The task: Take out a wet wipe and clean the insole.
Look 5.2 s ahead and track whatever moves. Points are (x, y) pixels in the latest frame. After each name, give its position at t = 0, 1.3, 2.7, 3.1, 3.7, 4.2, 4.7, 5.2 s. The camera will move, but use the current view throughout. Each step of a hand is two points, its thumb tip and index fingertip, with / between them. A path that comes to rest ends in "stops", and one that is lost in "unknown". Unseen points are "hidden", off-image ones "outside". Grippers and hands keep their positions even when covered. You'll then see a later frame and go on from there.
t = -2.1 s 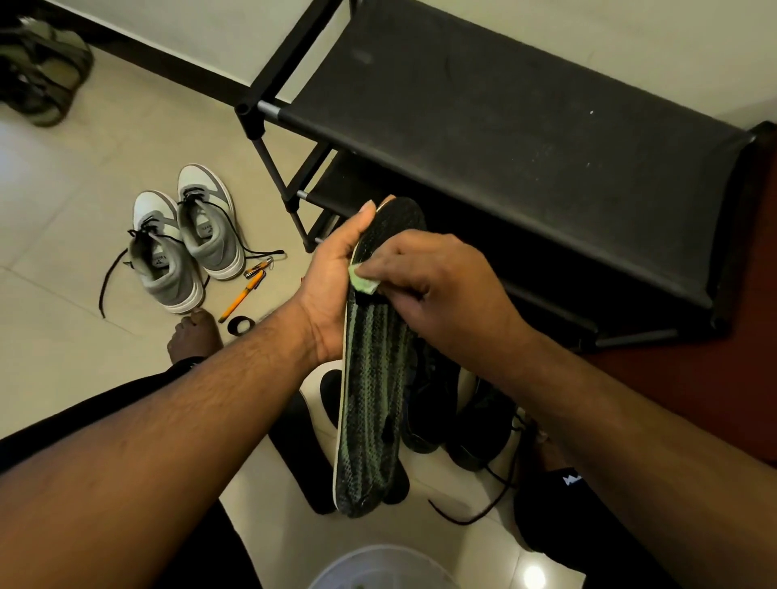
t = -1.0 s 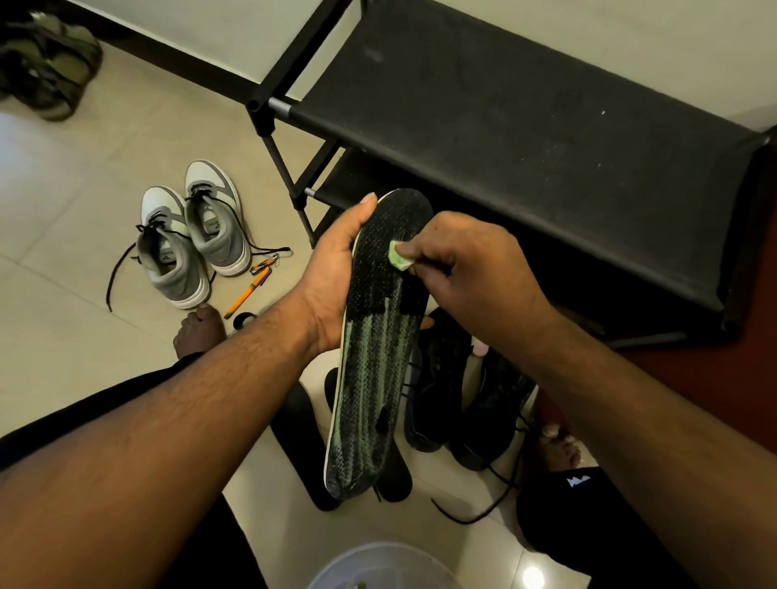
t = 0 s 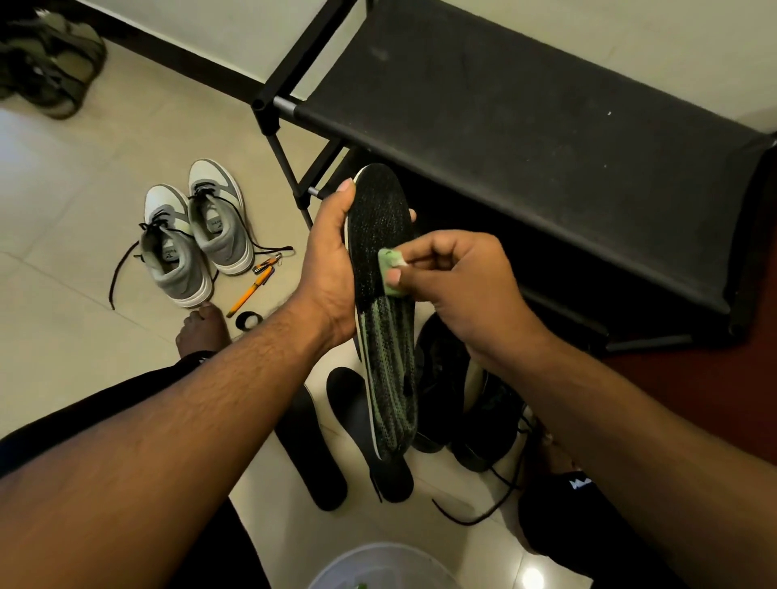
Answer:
black insole with green stripes: (385, 310) (399, 316) (407, 337) (403, 351) (391, 344) (385, 344) (380, 343) (386, 345)
folded green wet wipe: (391, 270) (407, 254) (407, 240) (461, 205) (418, 217) (401, 276) (372, 286) (385, 271)
left hand: (355, 185)/(417, 221) (365, 188)/(424, 220) (380, 205)/(440, 244) (406, 209)/(453, 248) (400, 206)/(451, 250) (385, 196)/(442, 242) (390, 204)/(433, 248) (393, 203)/(443, 248)
right hand: (387, 276)/(389, 263) (405, 258)/(409, 261) (405, 247)/(407, 248) (457, 215)/(459, 213) (430, 222)/(422, 207) (412, 273)/(399, 259) (387, 286)/(370, 271) (397, 268)/(388, 260)

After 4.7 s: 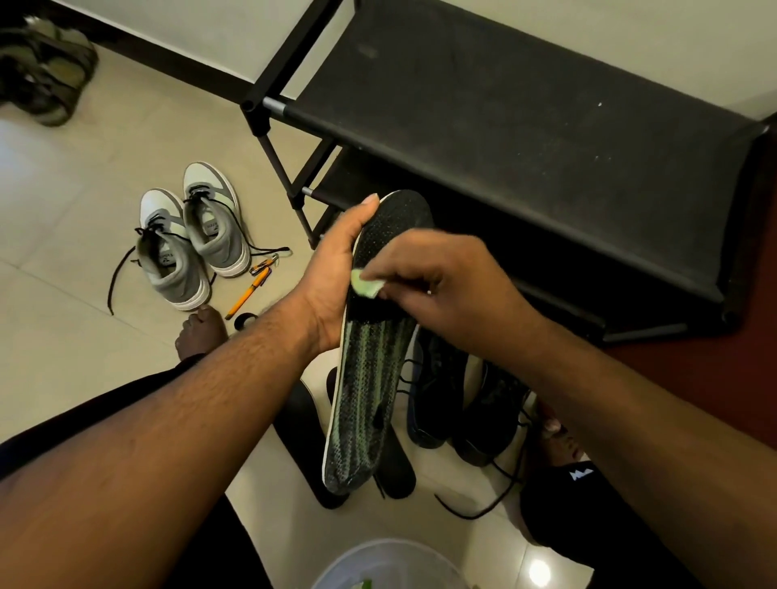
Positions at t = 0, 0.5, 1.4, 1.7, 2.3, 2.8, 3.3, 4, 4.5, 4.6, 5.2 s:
black insole with green stripes: (375, 340) (381, 343) (386, 342) (384, 343) (376, 350) (365, 310) (350, 262) (384, 264) (369, 267) (379, 274) (371, 272)
folded green wet wipe: (365, 284) (377, 269) (436, 212) (393, 266) (415, 223) (418, 248) (399, 265) (436, 208) (386, 272) (409, 242) (391, 300)
left hand: (381, 202)/(425, 245) (384, 201)/(435, 244) (383, 201)/(443, 243) (376, 199)/(435, 241) (394, 209)/(447, 252) (329, 171)/(401, 203) (243, 146)/(352, 168) (352, 181)/(441, 226) (326, 176)/(426, 217) (341, 181)/(440, 223) (337, 178)/(429, 227)
right hand: (380, 284)/(362, 269) (389, 265)/(380, 258) (435, 209)/(441, 217) (402, 265)/(402, 266) (419, 224)/(415, 218) (422, 257)/(418, 249) (397, 270)/(389, 256) (435, 207)/(435, 210) (396, 271)/(384, 266) (422, 239)/(410, 237) (397, 296)/(385, 292)

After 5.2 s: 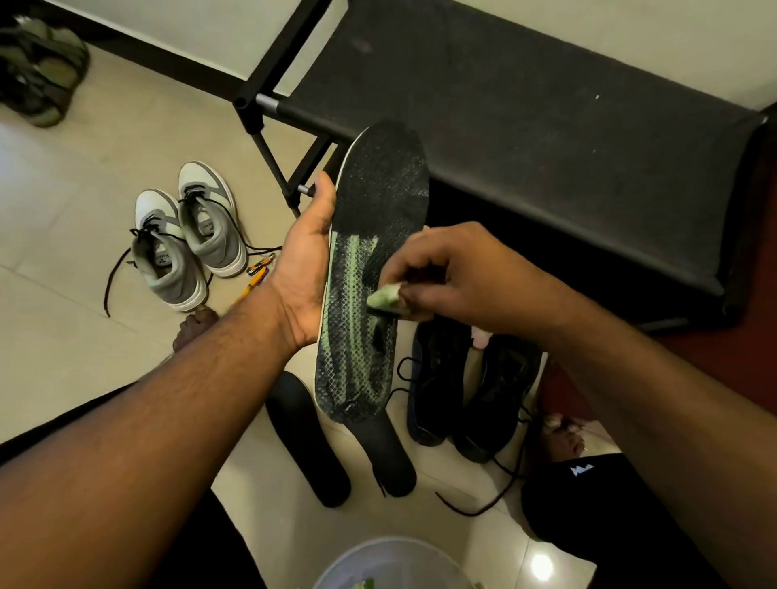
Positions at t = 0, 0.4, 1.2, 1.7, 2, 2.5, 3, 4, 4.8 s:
black insole with green stripes: (367, 270) (380, 280) (380, 283) (384, 292) (383, 292) (389, 290) (391, 282) (377, 266) (383, 280)
folded green wet wipe: (387, 298) (450, 194) (391, 253) (387, 255) (370, 281) (380, 258) (397, 239) (372, 292) (397, 272)
left hand: (331, 174)/(425, 223) (356, 182)/(445, 229) (358, 181)/(442, 240) (382, 202)/(440, 254) (383, 203)/(437, 254) (392, 209)/(438, 258) (383, 201)/(440, 247) (364, 189)/(427, 231) (384, 198)/(432, 237)
right hand: (393, 294)/(381, 290) (452, 193)/(448, 189) (396, 253)/(392, 248) (390, 259)/(388, 253) (378, 278)/(372, 271) (389, 258)/(382, 248) (403, 240)/(399, 234) (375, 289)/(373, 285) (399, 269)/(393, 267)

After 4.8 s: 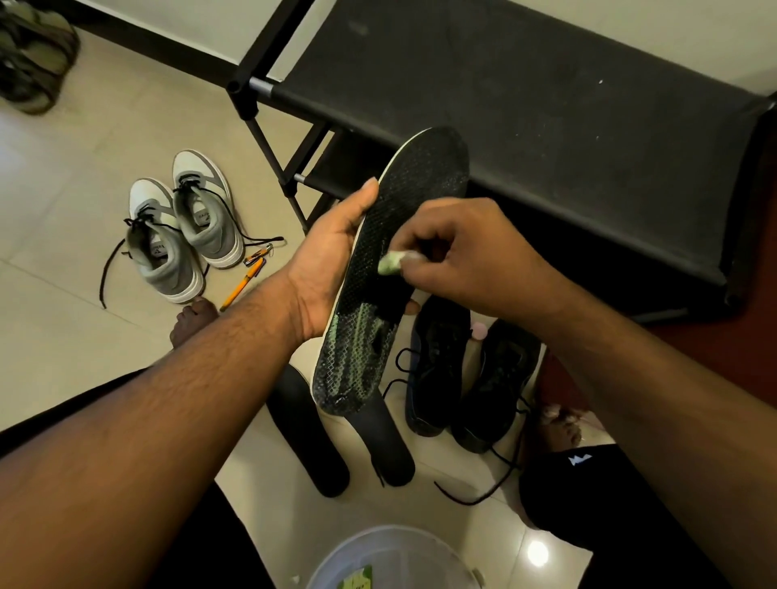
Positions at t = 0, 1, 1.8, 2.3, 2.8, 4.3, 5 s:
black insole with green stripes: (381, 270) (392, 235) (389, 229) (385, 211) (374, 202) (327, 176) (349, 190)
folded green wet wipe: (396, 261) (414, 203) (336, 311) (333, 331) (330, 341) (361, 320) (381, 246)
left hand: (382, 185)/(432, 226) (361, 172)/(450, 216) (378, 173)/(434, 217) (362, 159)/(427, 205) (338, 152)/(412, 190) (274, 139)/(378, 161) (299, 148)/(388, 175)
right hand: (398, 258)/(391, 256) (423, 201)/(413, 195) (351, 306)/(339, 291) (351, 322)/(333, 312) (344, 334)/(327, 322) (370, 314)/(365, 307) (387, 254)/(386, 241)

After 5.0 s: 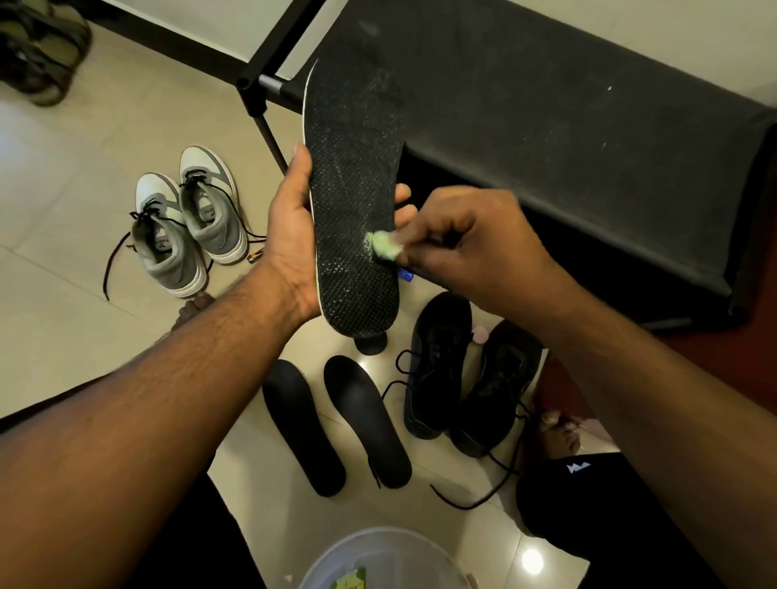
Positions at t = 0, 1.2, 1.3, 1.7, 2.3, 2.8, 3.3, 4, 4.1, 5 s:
black insole with green stripes: (354, 189) (381, 186) (367, 179) (313, 162) (309, 156) (311, 155) (307, 160) (305, 159) (307, 162) (299, 160)
folded green wet wipe: (385, 245) (409, 218) (384, 242) (412, 235) (386, 252) (401, 251) (380, 266) (397, 252) (417, 243) (394, 229)
left hand: (306, 146)/(394, 176) (335, 155)/(428, 190) (315, 153)/(415, 187) (247, 135)/(359, 150) (249, 135)/(360, 146) (254, 137)/(364, 148) (247, 136)/(356, 146) (240, 131)/(353, 141) (235, 128)/(350, 139) (226, 132)/(347, 144)
right hand: (391, 254)/(390, 241) (412, 224)/(412, 221) (388, 255)/(389, 245) (404, 239)/(411, 237) (387, 253)/(389, 242) (402, 249)/(407, 243) (382, 263)/(388, 257) (403, 248)/(409, 245) (418, 241)/(426, 241) (406, 228)/(406, 222)

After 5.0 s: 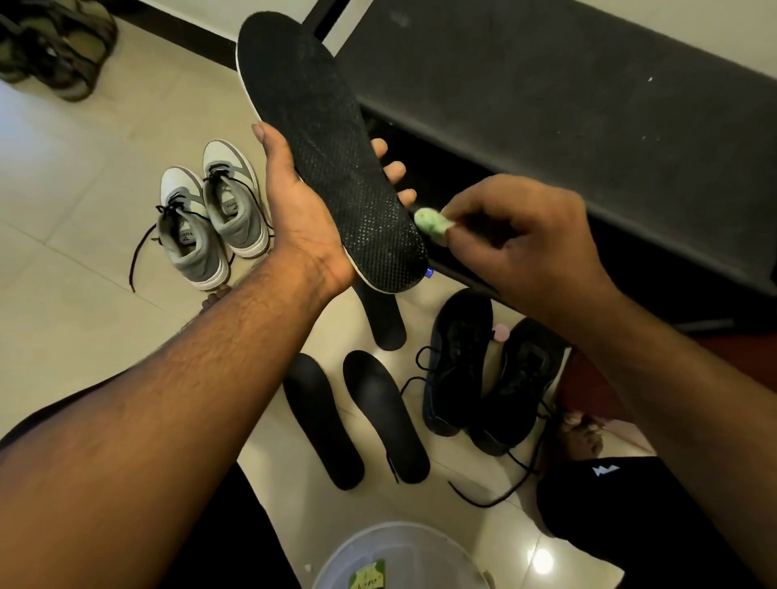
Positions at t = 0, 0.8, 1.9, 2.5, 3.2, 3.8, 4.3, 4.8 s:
black insole with green stripes: (334, 153) (345, 175) (372, 171) (383, 160) (347, 176) (380, 193) (369, 184) (371, 186)
folded green wet wipe: (432, 223) (437, 265) (452, 228) (446, 239) (435, 258) (398, 264) (450, 236) (433, 216)
left hand: (265, 124)/(381, 138) (281, 132)/(387, 148) (314, 142)/(414, 161) (326, 139)/(424, 167) (251, 97)/(381, 114) (312, 119)/(411, 141) (295, 120)/(399, 137) (306, 115)/(404, 129)
right hand: (444, 223)/(445, 217) (443, 267)/(443, 257) (452, 221)/(456, 215) (448, 228)/(451, 229) (427, 256)/(441, 243) (401, 256)/(388, 232) (451, 226)/(439, 223) (441, 228)/(426, 203)

